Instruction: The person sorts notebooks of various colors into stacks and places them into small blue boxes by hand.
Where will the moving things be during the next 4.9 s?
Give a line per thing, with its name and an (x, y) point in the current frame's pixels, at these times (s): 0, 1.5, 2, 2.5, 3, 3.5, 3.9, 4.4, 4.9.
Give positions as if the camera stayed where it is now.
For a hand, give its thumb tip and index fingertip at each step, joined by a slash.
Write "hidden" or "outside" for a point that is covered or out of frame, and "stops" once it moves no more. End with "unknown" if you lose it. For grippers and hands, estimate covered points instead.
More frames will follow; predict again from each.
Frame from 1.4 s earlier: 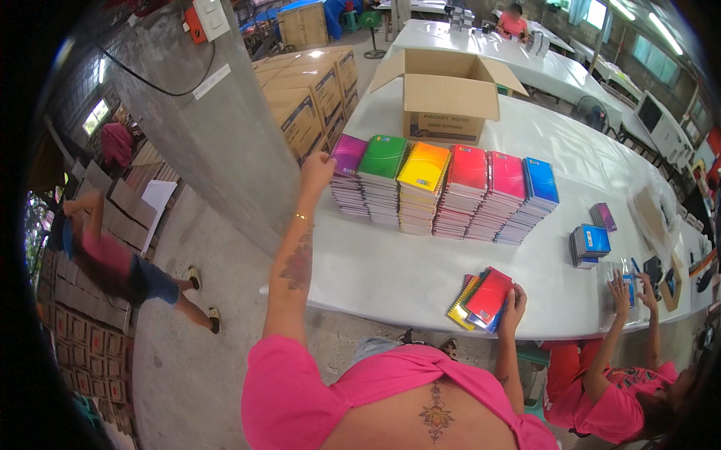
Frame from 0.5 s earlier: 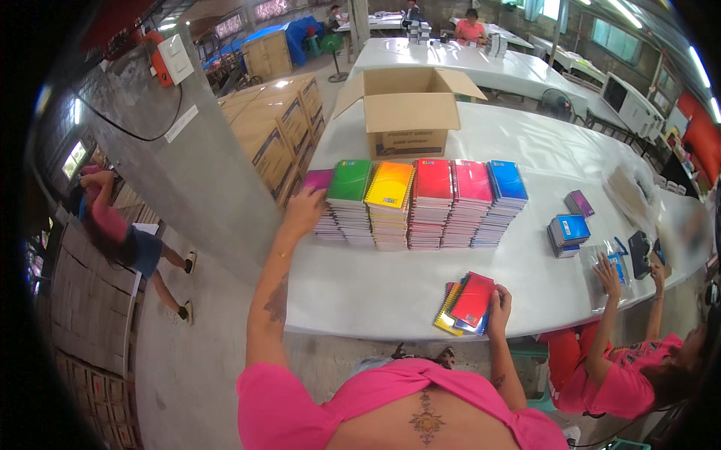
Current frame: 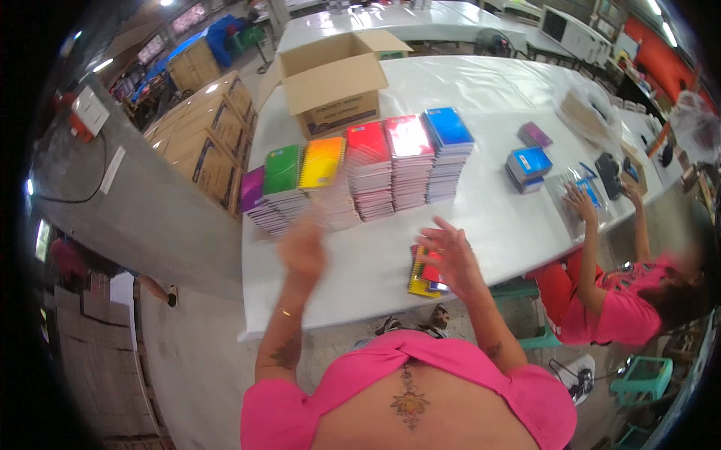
bundle of assorted spiral notebooks: (428, 271) (429, 256) (437, 259) (448, 264) (484, 277) (541, 153) (540, 150) (541, 153) (537, 143)
left hand: (316, 231)/(315, 222) (429, 276)/(421, 242) (427, 278)/(424, 240) (447, 286)/(452, 240) (471, 279)/(489, 251) (498, 184)/(495, 177) (506, 174)/(504, 173) (517, 160)/(516, 169) (511, 162)/(502, 169)
right hand: (457, 230)/(441, 223) (420, 274)/(447, 241) (423, 279)/(446, 249) (426, 277)/(445, 250) (487, 250)/(455, 254) (548, 167)/(542, 167) (547, 160)/(542, 165) (546, 163)/(540, 169) (550, 184)/(535, 184)

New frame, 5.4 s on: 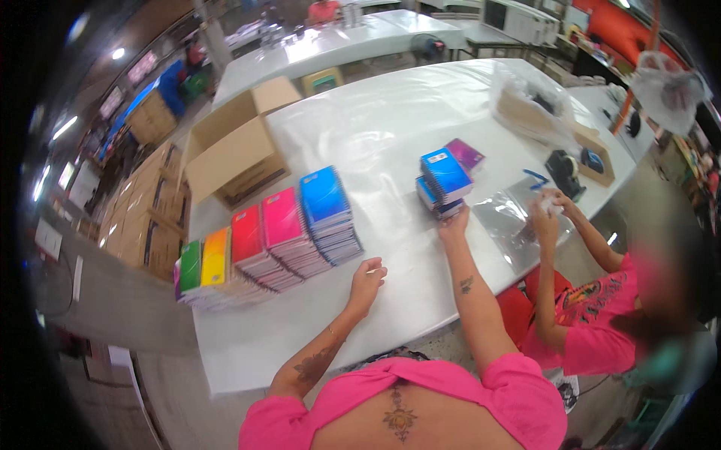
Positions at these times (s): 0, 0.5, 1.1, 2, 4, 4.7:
blue spiral notebook: (323, 193) (329, 189) (366, 280) (338, 324) hidden hidden
pink spiral notebook: (283, 216) (283, 216) (283, 216) (326, 274) hidden hidden
red spiral notebook: (247, 233) (247, 233) (247, 233) (254, 275) (329, 341) hidden
yellow spiral notebook: hidden (216, 258) (216, 258) (216, 258) (349, 309) hidden
green spiral notebook: hidden (191, 268) (191, 268) (191, 268) (191, 268) (326, 320)
left hand: (379, 268)/(377, 261) (320, 229)/(312, 214) (332, 282)/(338, 267) (256, 289)/(251, 272) (189, 282)/(175, 275) (279, 306)/(279, 288)
right hand: (462, 201)/(453, 198) (348, 191)/(356, 180) (379, 294)/(377, 269) (344, 303)/(324, 293) (300, 303)/(294, 289) (326, 316)/(329, 291)

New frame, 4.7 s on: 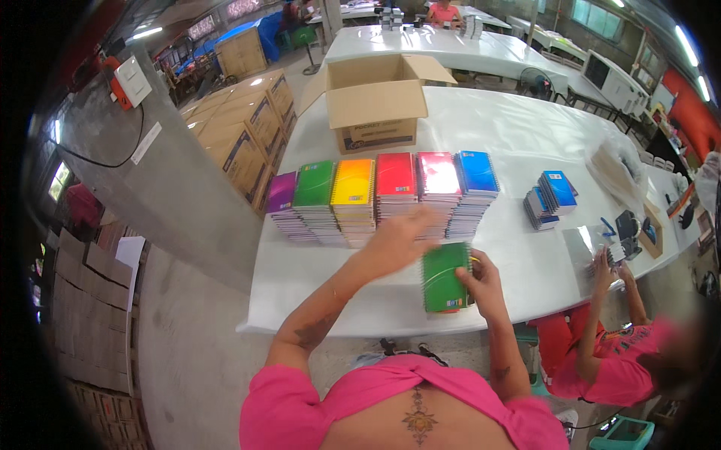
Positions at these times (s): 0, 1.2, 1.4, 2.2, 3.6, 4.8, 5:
green spiral notebook: (446, 277) (448, 277) (451, 277) (437, 276) (396, 295) (433, 273) hidden
purple spiral notebook: (281, 192) (288, 188) (284, 186) (285, 185) (226, 218) (418, 264) (432, 273)
purple spiral notebook: hidden hidden hidden hidden (283, 194) (459, 266) (450, 275)
left hand: (434, 242)/(442, 225) (280, 195)/(271, 202) (281, 189)/(274, 196) (294, 215)/(291, 194) (199, 235)/(201, 231) (403, 268)/(392, 242) (425, 285)/(414, 258)
right hand: (455, 271)/(460, 251) (437, 252)/(441, 234) (459, 266)/(465, 252) (437, 287)/(461, 269) (404, 300)/(405, 278) (465, 262)/(468, 255) (454, 269)/(473, 262)

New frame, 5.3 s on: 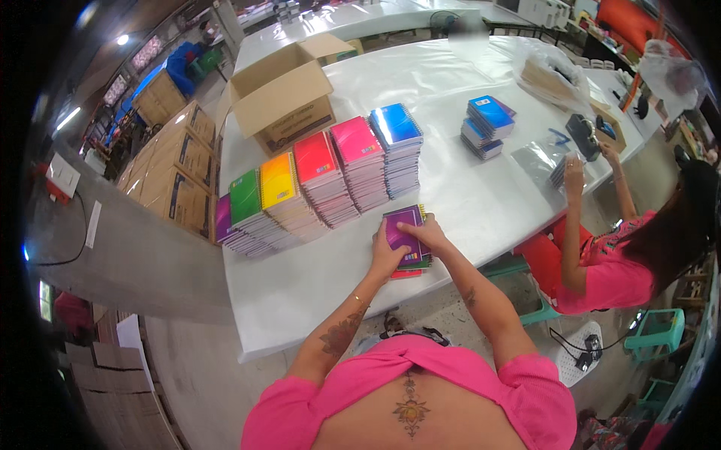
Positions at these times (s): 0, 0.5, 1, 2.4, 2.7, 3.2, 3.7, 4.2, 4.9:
bundle of assorted spiral notebooks: (407, 238) (404, 244) (401, 242) (499, 95) (494, 103) stops
blue spiral notebook: hidden hidden hidden (392, 126) (392, 126) (392, 126) (410, 221) (403, 255) hidden
pink spiral notebook: hidden hidden hidden (355, 137) (355, 137) (355, 137) (380, 171) (382, 250) hidden
red spiral notebook: hidden hidden hidden hidden (317, 152) (317, 152) (317, 152) (316, 152) (405, 256)
yellow spiral notebook: hidden hidden hidden hidden (280, 176) (280, 176) (280, 176) (278, 173) (380, 253)
left hand: (404, 247)/(385, 219) (405, 262)/(388, 222) (394, 262)/(388, 225) (485, 115)/(493, 101) (477, 119)/(486, 104) (400, 155)/(388, 126) (368, 205)/(370, 186) (304, 208)/(297, 189) (382, 283)/(384, 272)
right hand: (404, 220)/(419, 218) (396, 266)/(416, 221) (393, 260)/(414, 230) (511, 92)/(507, 98) (506, 100)/(500, 103) (419, 124)/(421, 111) (429, 228)/(419, 205) (333, 193)/(321, 169) (417, 238)/(404, 224)

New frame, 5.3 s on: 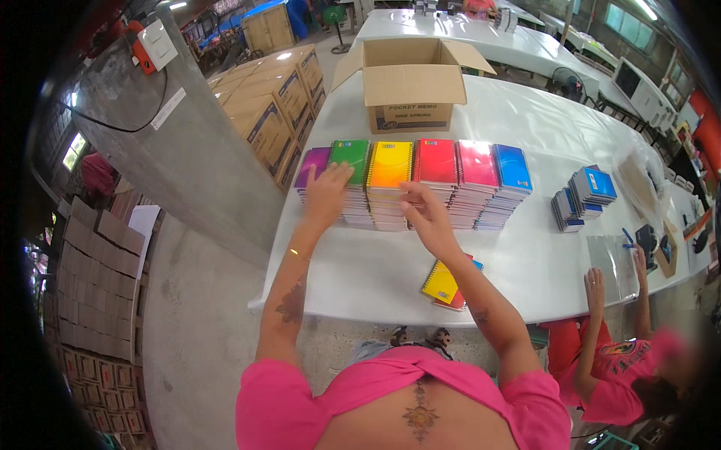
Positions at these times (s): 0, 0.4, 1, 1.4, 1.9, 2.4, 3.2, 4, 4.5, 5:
green spiral notebook: (348, 162) (438, 246) (468, 280) (468, 280) hidden hidden hidden hidden hidden hidden
pink spiral notebook: (477, 163) (477, 163) (477, 163) (467, 248) hidden hidden hidden hidden hidden hidden
red spiral notebook: (436, 161) (436, 161) (436, 161) (442, 162) (450, 287) (450, 287) (450, 287) hidden hidden hidden
yellow spiral notebook: hidden hidden (395, 164) (395, 164) (395, 164) (464, 248) (469, 243) hidden hidden hidden
purple spiral notebook: hidden hidden (321, 165) (321, 165) (321, 165) (325, 158) (292, 143) (228, 226) (238, 249) (409, 238)
purple spiral notebook: hidden hidden hidden hidden hidden hidden (318, 165) (318, 165) (308, 171) (463, 271)
left hand: (341, 185)/(345, 160) (336, 194)/(343, 173) (451, 258)/(455, 231) (442, 184)/(449, 166) (464, 237)/(453, 224) (341, 193)/(348, 171) (282, 166)/(279, 154) (217, 256)/(212, 245) (222, 272)/(218, 260) (391, 267)/(396, 251)
right hand: (405, 211)/(406, 188) (446, 243)/(456, 224) (490, 203)/(495, 180) (462, 276)/(464, 262) (495, 217)/(497, 202) (472, 236)/(471, 225) (482, 235)/(481, 216) (299, 199)/(295, 185) (306, 203)/(298, 194) (456, 292)/(458, 279)

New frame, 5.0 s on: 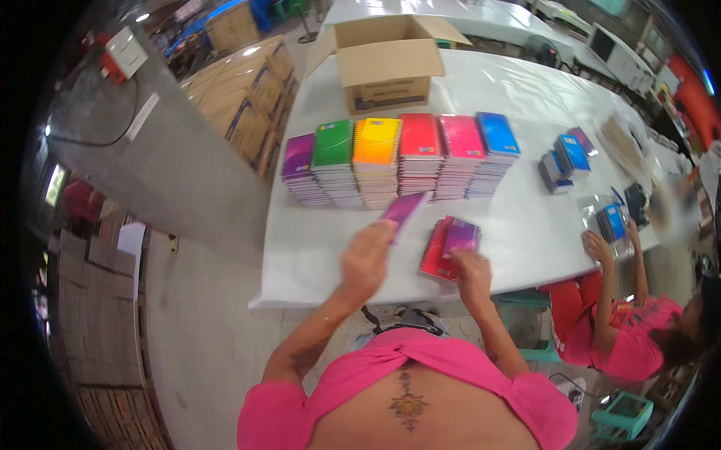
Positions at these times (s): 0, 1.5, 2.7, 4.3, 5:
bundle of assorted spiral notebooks: (447, 251) (459, 252) (570, 178) (583, 145) (583, 145)
blue spiral notebook: (497, 133) (497, 133) (497, 133) (513, 187) (461, 264)
pink spiral notebook: (462, 137) (462, 137) (462, 137) (471, 149) (447, 256)
left hand: (387, 243)/(391, 226) (465, 281)/(476, 233) (554, 175)/(552, 180) (452, 161)/(453, 145) (372, 170)/(377, 145)
right hand: (455, 262)/(455, 249) (439, 266)/(460, 237) (591, 171)/(576, 164) (521, 200)/(520, 189) (421, 165)/(412, 148)

